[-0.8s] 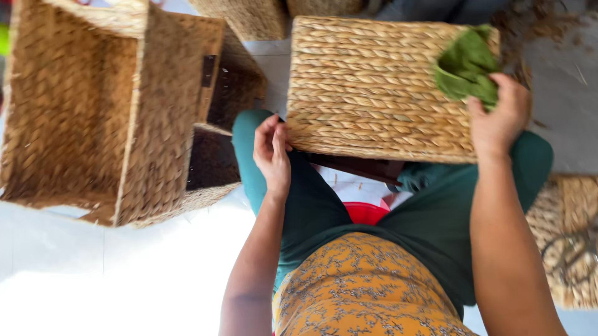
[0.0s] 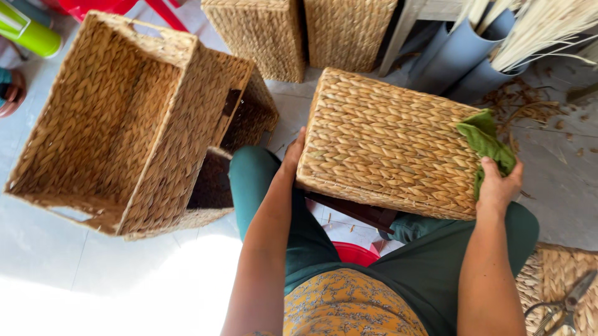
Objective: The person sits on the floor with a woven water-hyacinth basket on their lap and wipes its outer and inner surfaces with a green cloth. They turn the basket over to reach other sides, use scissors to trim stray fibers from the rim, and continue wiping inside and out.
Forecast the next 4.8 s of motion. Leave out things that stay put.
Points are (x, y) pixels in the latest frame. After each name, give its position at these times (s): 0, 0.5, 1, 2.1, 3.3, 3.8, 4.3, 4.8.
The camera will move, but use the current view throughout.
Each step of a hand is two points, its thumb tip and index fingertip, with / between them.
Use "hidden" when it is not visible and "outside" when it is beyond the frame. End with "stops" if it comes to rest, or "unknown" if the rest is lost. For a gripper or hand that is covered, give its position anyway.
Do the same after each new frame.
woven water-hyacinth basket: (392, 145) (389, 140) (396, 157) (55, 108) (140, 148) stops
woven water-hyacinth basket: hidden hidden hidden hidden hidden outside outside (330, 20)
green cloth: (488, 142) (499, 149) (529, 158) (470, 164) (403, 147) (396, 144) (399, 143) (446, 162)
left hand: (305, 120)/(321, 130) (285, 139)/(293, 142) (272, 151)/(287, 158) (119, 113)/(110, 119) unknown
right hand: (486, 153)/(508, 144) (500, 159)/(519, 149) (529, 175)/(541, 154) (489, 157)/(496, 142) (403, 146)/(408, 136) (395, 144)/(401, 132) (398, 141)/(404, 128) (467, 162)/(466, 147)

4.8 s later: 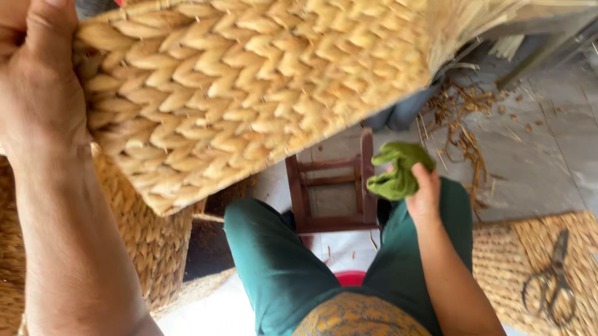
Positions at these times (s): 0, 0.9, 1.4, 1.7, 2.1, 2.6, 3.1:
woven water-hyacinth basket: (248, 93) (364, 214) (373, 209) (366, 210) (361, 210) (367, 207) (367, 209)
green cloth: (400, 170) (515, 219) (316, 210) (336, 204) (418, 207) (323, 221) (385, 235)
left hand: (59, 12)/(79, 27) (263, 183)/(275, 187) (261, 176)/(273, 179) (260, 176)/(274, 182) (261, 174)/(276, 181) stops
right hand: (416, 165)/(412, 152) (533, 220)/(542, 208) (296, 243)/(283, 230) (343, 237)/(329, 215) (389, 224)/(389, 209) (330, 250)/(313, 237) (348, 260)/(349, 247)

